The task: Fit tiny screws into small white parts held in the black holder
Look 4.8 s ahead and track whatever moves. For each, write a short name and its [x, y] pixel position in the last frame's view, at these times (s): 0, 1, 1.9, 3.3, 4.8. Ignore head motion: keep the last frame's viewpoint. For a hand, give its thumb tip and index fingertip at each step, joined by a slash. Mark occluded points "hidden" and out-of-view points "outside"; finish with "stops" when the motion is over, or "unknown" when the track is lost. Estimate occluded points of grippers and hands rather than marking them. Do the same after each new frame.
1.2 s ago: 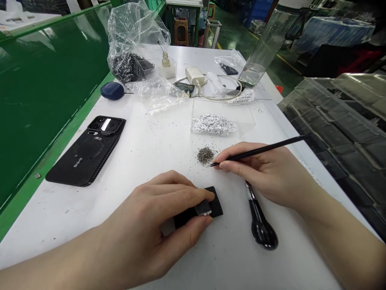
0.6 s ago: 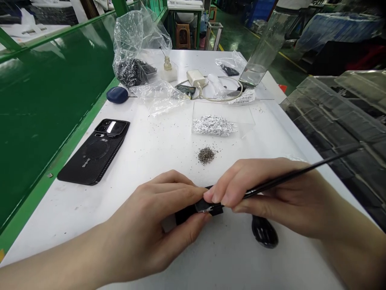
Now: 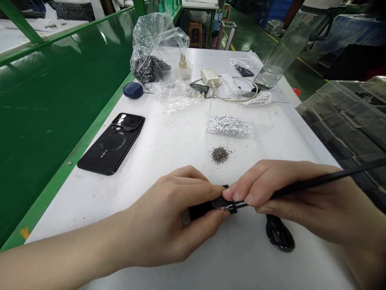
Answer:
black tweezers: [308, 184] [309, 181] [305, 178] [290, 192] [290, 192]
screwdriver with black bulb handle: [278, 230] [278, 230] [278, 230] [278, 230] [290, 219]
small dark holder block: [221, 202] [221, 201] [219, 202] [217, 211] [221, 213]
small white part: [225, 208] [225, 207] [224, 207] [228, 224] hidden
left hand: [222, 207]/[231, 214] [224, 211]/[234, 216] [225, 210]/[232, 215] [222, 225]/[248, 220] [224, 228]/[231, 252]
right hand: [245, 211]/[247, 212] [248, 210]/[250, 211] [251, 209]/[250, 206] [292, 177]/[269, 174] unknown

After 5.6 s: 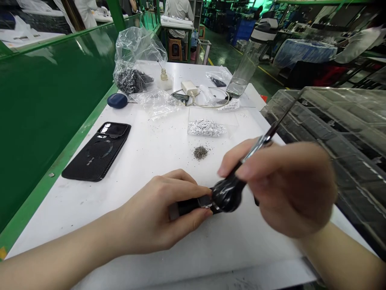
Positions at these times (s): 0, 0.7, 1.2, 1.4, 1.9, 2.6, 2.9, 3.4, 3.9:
screwdriver with black bulb handle: [238, 179] [236, 195] stops
small dark holder block: [204, 201] [201, 200] [196, 199] [196, 199] [196, 199] [197, 190] [201, 186] [202, 186] [201, 192]
small white part: [207, 205] [199, 164] [194, 136] [202, 108] hidden hidden hidden hidden hidden
small white part: hidden hidden hidden hidden hidden [248, 142] [235, 154] [209, 180] [203, 192]
left hand: [202, 208]/[215, 214] [194, 197]/[212, 213] [197, 122]/[194, 107] [203, 103]/[195, 97] [201, 166]/[205, 157] [197, 197]/[209, 183] [200, 195]/[210, 188] [200, 195]/[209, 194] [203, 201]/[220, 198]
right hand: [239, 179]/[231, 187] [242, 155]/[234, 160] [255, 153]/[253, 150] [254, 146]/[252, 142] [255, 145]/[254, 142] [249, 144]/[242, 148] [220, 192]/[209, 201] [213, 180]/[210, 186] [208, 192]/[202, 195]

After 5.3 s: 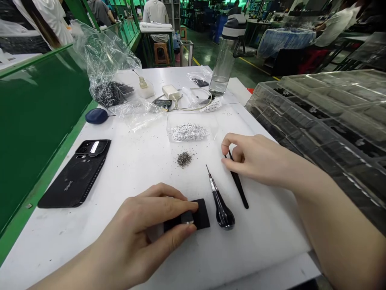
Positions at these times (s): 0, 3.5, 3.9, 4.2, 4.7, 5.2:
black tweezers: [238, 180] [227, 151] [234, 139] [238, 155] [246, 172] [244, 173]
small dark holder block: [187, 217] hidden [186, 214] [185, 207] stops
small white part: [189, 223] hidden [188, 219] [188, 212] stops
right hand: [224, 161]/[228, 159] [193, 161]/[191, 167] [199, 151]/[198, 155] [198, 180]/[198, 184] [195, 208]/[193, 210] [197, 208]/[192, 210]

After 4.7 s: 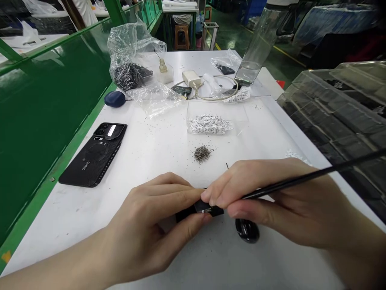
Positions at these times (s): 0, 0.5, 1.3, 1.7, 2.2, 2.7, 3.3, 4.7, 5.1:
black tweezers: [296, 180] [291, 182] [278, 190] [273, 194] [276, 191] [281, 188] [286, 182] [288, 142] [250, 149]
right hand: [219, 213]/[219, 216] [220, 213]/[217, 216] [218, 217]/[211, 220] [216, 222]/[212, 225] [218, 218]/[218, 219] [219, 225]/[221, 225] [219, 221]/[217, 218] [222, 166]/[226, 169] [209, 159]/[208, 161]

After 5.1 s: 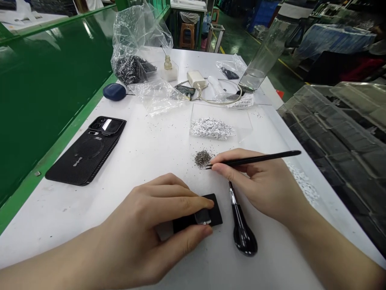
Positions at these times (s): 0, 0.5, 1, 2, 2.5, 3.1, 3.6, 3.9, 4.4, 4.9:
black tweezers: [255, 160] [256, 163] [256, 164] [256, 164] [256, 164] [273, 156] [296, 198] [295, 200] [285, 203] [283, 205]
left hand: [207, 224]/[230, 218] [202, 227]/[229, 212] [207, 224]/[228, 214] [209, 224]/[230, 214] [207, 226]/[229, 216] [206, 223]/[230, 214] [207, 226]/[221, 230] [207, 225]/[218, 229] [206, 224]/[216, 224] [208, 227]/[217, 224]
right hand: [212, 165]/[210, 167] [211, 168]/[208, 168] [213, 169]/[209, 169] [211, 169]/[208, 169] [212, 168]/[209, 169] [219, 167]/[220, 171] [224, 225]/[223, 228] [223, 224]/[221, 227] [221, 229]/[217, 233] [222, 232]/[216, 233]

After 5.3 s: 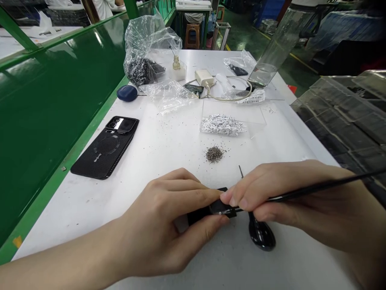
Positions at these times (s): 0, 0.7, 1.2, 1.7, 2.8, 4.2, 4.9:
black tweezers: [306, 190] [310, 184] [315, 179] [316, 179] [321, 180] [307, 177] [305, 175]
left hand: [222, 217]/[232, 208] [224, 218]/[234, 215] [222, 214]/[225, 217] [221, 214]/[233, 215] [219, 212]/[238, 216] [221, 216]/[223, 216] [220, 214]/[224, 213]
right hand: [242, 222]/[239, 220] [243, 219]/[238, 213] [243, 215]/[239, 209] [243, 218]/[237, 210] [243, 216]/[241, 213] [249, 217]/[237, 207] [251, 216]/[238, 206]

